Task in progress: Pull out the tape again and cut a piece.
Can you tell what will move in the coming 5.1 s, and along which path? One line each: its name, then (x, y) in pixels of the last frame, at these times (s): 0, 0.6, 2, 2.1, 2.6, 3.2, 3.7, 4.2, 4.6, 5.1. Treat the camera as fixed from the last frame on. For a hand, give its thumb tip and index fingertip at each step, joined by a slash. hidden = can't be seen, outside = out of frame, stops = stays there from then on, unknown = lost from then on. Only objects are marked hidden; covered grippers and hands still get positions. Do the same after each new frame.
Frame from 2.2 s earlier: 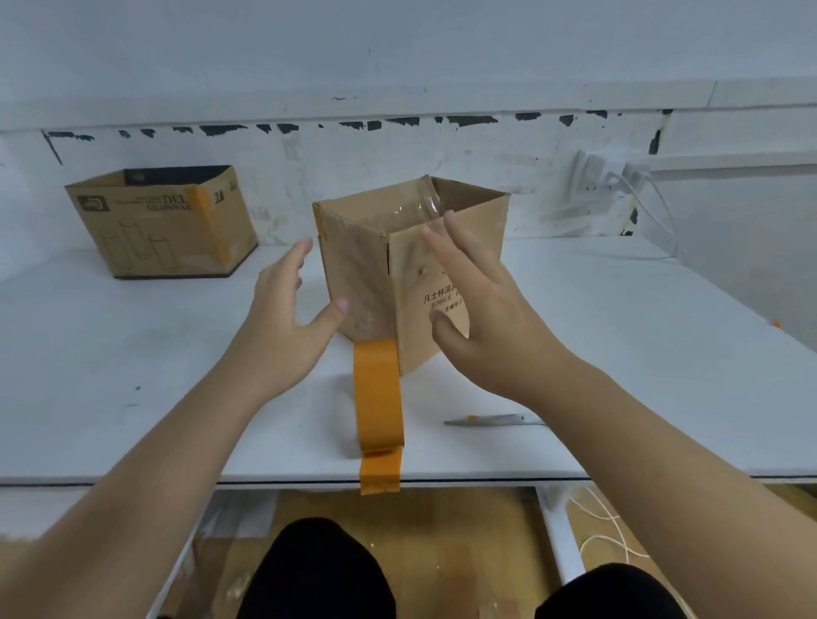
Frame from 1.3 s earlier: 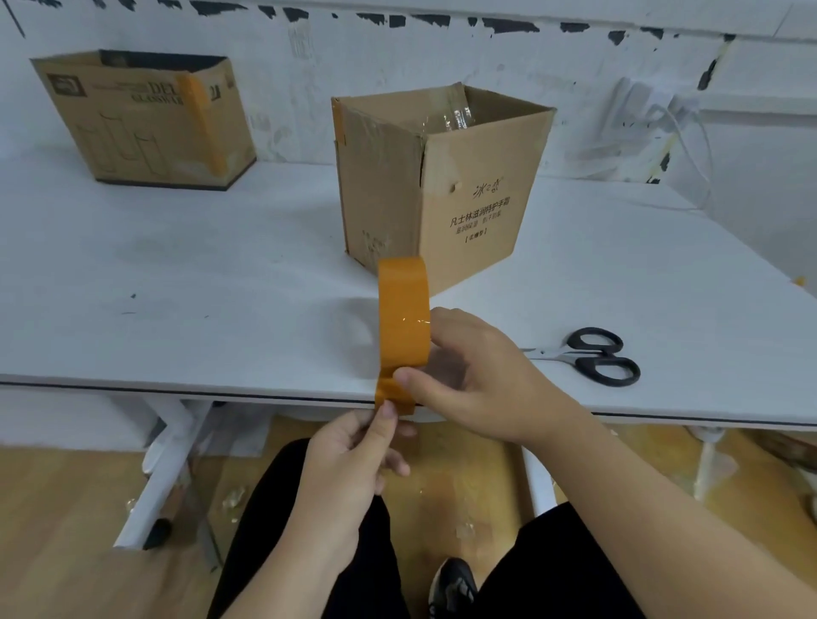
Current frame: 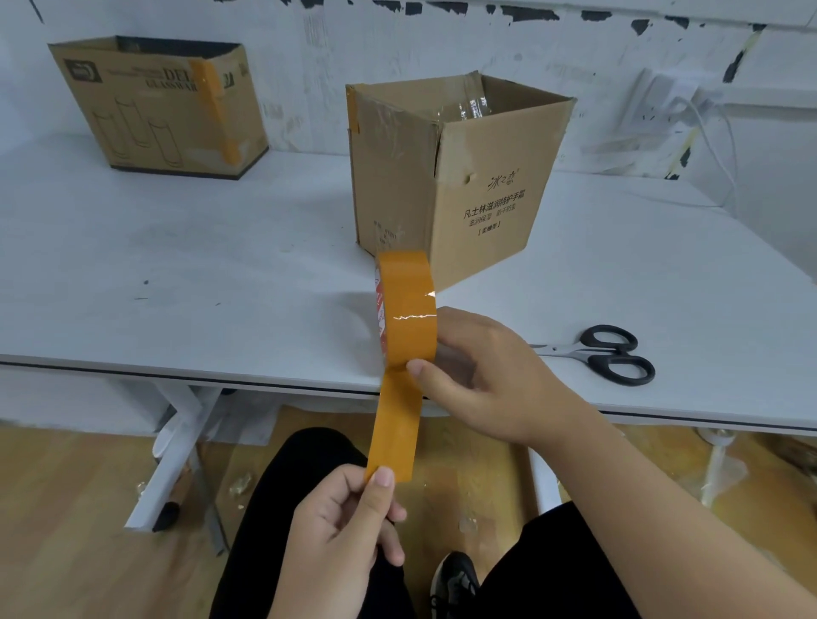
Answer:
orange packing tape roll: (407, 310) (387, 304) (390, 304) stops
black-handled scissors: (583, 354) (583, 354) (583, 354) (583, 354) (578, 354) (580, 366) (557, 461) (530, 446) (506, 438) (453, 427)
left hand: (394, 475)/(398, 511) (376, 463)/(387, 497) (394, 424)/(400, 439) (397, 424)/(400, 439) (399, 426)/(402, 447) (394, 424)/(403, 442) (393, 432)/(395, 457) (396, 432)/(394, 457) (399, 435)/(395, 454) (397, 440)/(392, 455)
right hand: (409, 356)/(409, 359) (395, 352)/(406, 366) (394, 360)/(392, 332) (408, 352)/(405, 319) (619, 346)/(584, 327) (611, 370)/(604, 365) (575, 484)/(572, 466) (551, 469)/(558, 452) (515, 456)/(529, 438) (463, 432)/(490, 418)

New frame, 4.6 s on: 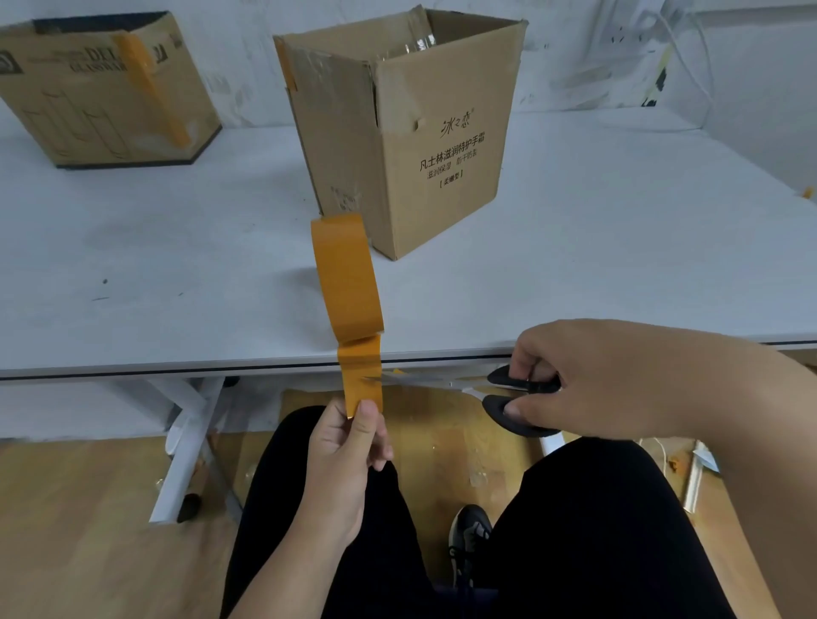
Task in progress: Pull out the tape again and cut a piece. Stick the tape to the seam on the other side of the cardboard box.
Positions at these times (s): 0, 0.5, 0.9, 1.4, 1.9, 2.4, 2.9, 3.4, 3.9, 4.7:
black-handled scissors: (479, 389) (426, 385) (456, 395) (543, 279) (492, 298) stops
small piece of orange tape: hidden (361, 400) (344, 450) (314, 407) (334, 313) (352, 248) (360, 189) (371, 163) (373, 112) (381, 125)
left hand: (377, 401)/(379, 420) (377, 406)/(377, 422) (345, 457)/(349, 483) (321, 401)/(324, 433) (346, 316)/(346, 331) (375, 284)/(347, 288) (367, 178)/(358, 201) (385, 145)/(379, 146) (371, 98)/(363, 108) (373, 119)/(368, 130)
right hand: (490, 406)/(505, 387) (436, 389)/(467, 373) (467, 395)/(473, 375) (578, 285)/(566, 266) (519, 301)/(513, 287) (327, 251)/(348, 255) (363, 173)/(361, 205) (374, 137)/(369, 180) (386, 92)/(385, 113) (394, 108)/(393, 127)

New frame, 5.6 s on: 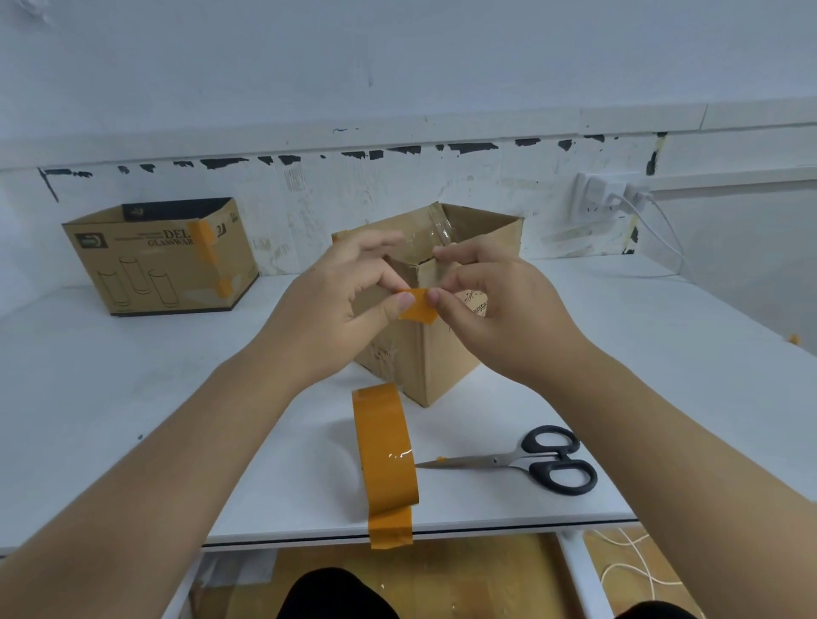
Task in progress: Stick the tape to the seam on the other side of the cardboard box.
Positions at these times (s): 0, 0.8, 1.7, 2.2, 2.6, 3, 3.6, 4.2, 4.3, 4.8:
small piece of orange tape: (417, 305) (416, 294) (418, 293) stops
left hand: (410, 293)/(408, 299) (406, 280)/(410, 282) (410, 278)/(408, 281) (413, 280)/(378, 275) (414, 276)/(402, 255) (413, 293)/(413, 247) (408, 286)/(420, 255) (404, 266)/(418, 248) (406, 265)/(416, 249) (412, 277)/(418, 258)
right hand: (431, 290)/(433, 308) (428, 281)/(434, 293) (424, 276)/(442, 288) (424, 275)/(446, 286) (428, 279)/(436, 255) (431, 292)/(428, 259) (429, 298)/(430, 259) (428, 268)/(426, 262) (425, 267)/(427, 263) (427, 283)/(428, 261)

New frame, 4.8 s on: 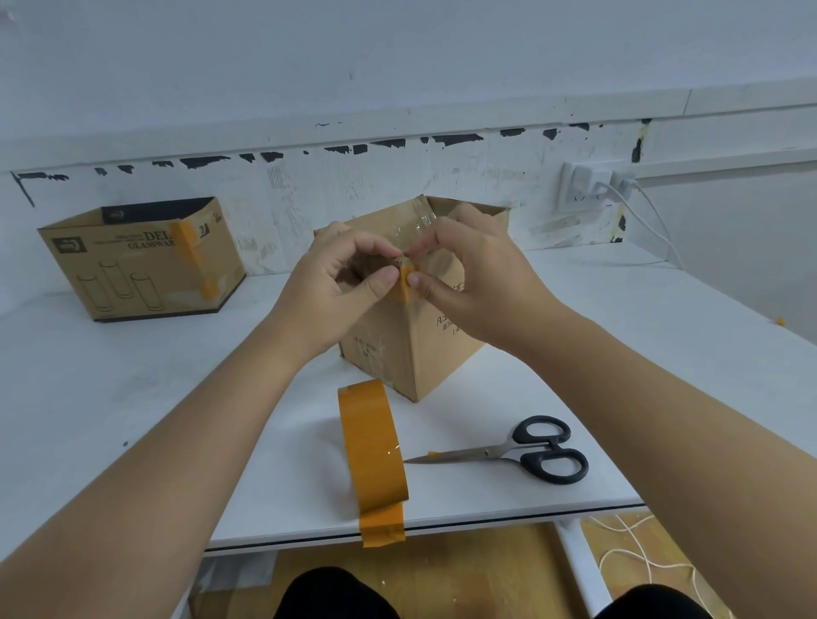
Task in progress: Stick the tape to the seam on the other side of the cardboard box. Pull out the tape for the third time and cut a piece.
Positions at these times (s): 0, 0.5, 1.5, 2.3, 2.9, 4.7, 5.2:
left hand: (395, 270)/(400, 250) (398, 290)/(401, 250) (393, 261)/(401, 253) (393, 265)/(395, 251) (365, 254)/(373, 226) (383, 565)/(392, 581) unknown
right hand: (410, 276)/(411, 254) (414, 296)/(413, 254) (408, 265)/(410, 255) (406, 258)/(403, 248) (413, 271)/(403, 247) (378, 484)/(404, 474) unknown

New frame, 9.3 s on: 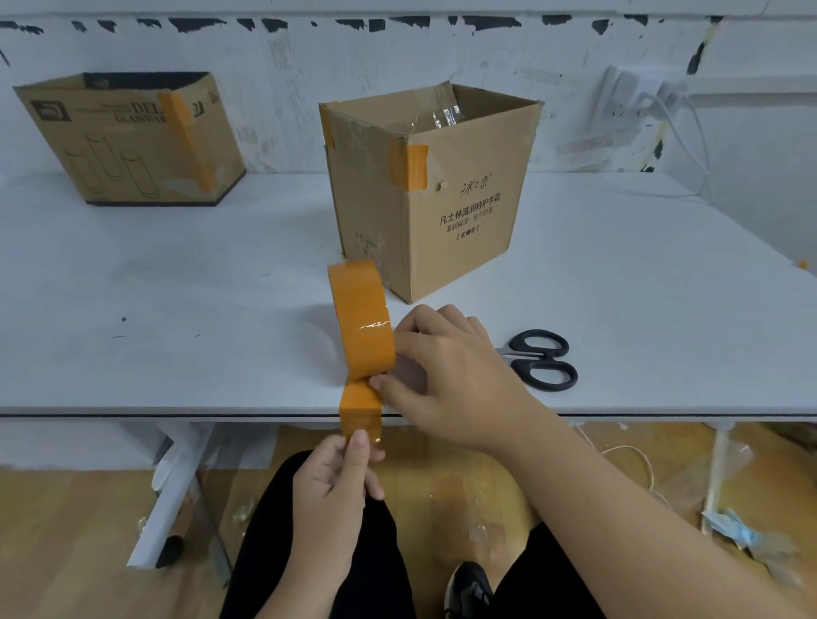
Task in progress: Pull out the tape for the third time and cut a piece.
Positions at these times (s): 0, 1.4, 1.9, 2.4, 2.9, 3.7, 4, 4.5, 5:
black-handled scissors: (509, 357) (505, 355) (530, 376) (504, 478) (482, 453) (436, 437) (421, 437) (409, 470) (527, 373)
small piece of orange tape: hidden hidden hidden hidden hidden hidden (356, 445) (355, 495) (355, 480)
left hand: (360, 433)/(379, 450) (365, 448)/(384, 454) (360, 452)/(384, 460) (364, 450)/(383, 468) (362, 450)/(381, 468) (363, 452)/(381, 460) (359, 454)/(375, 471) (361, 496)/(374, 512) (356, 483)/(381, 503)
right hand: (373, 376)/(375, 359) (543, 356)/(527, 340) (562, 382)/(561, 375) (545, 515)/(517, 449) (507, 479)/(503, 451) (447, 446)/(466, 438) (433, 443)/(453, 435) (422, 467)/(435, 440) (560, 384)/(548, 366)

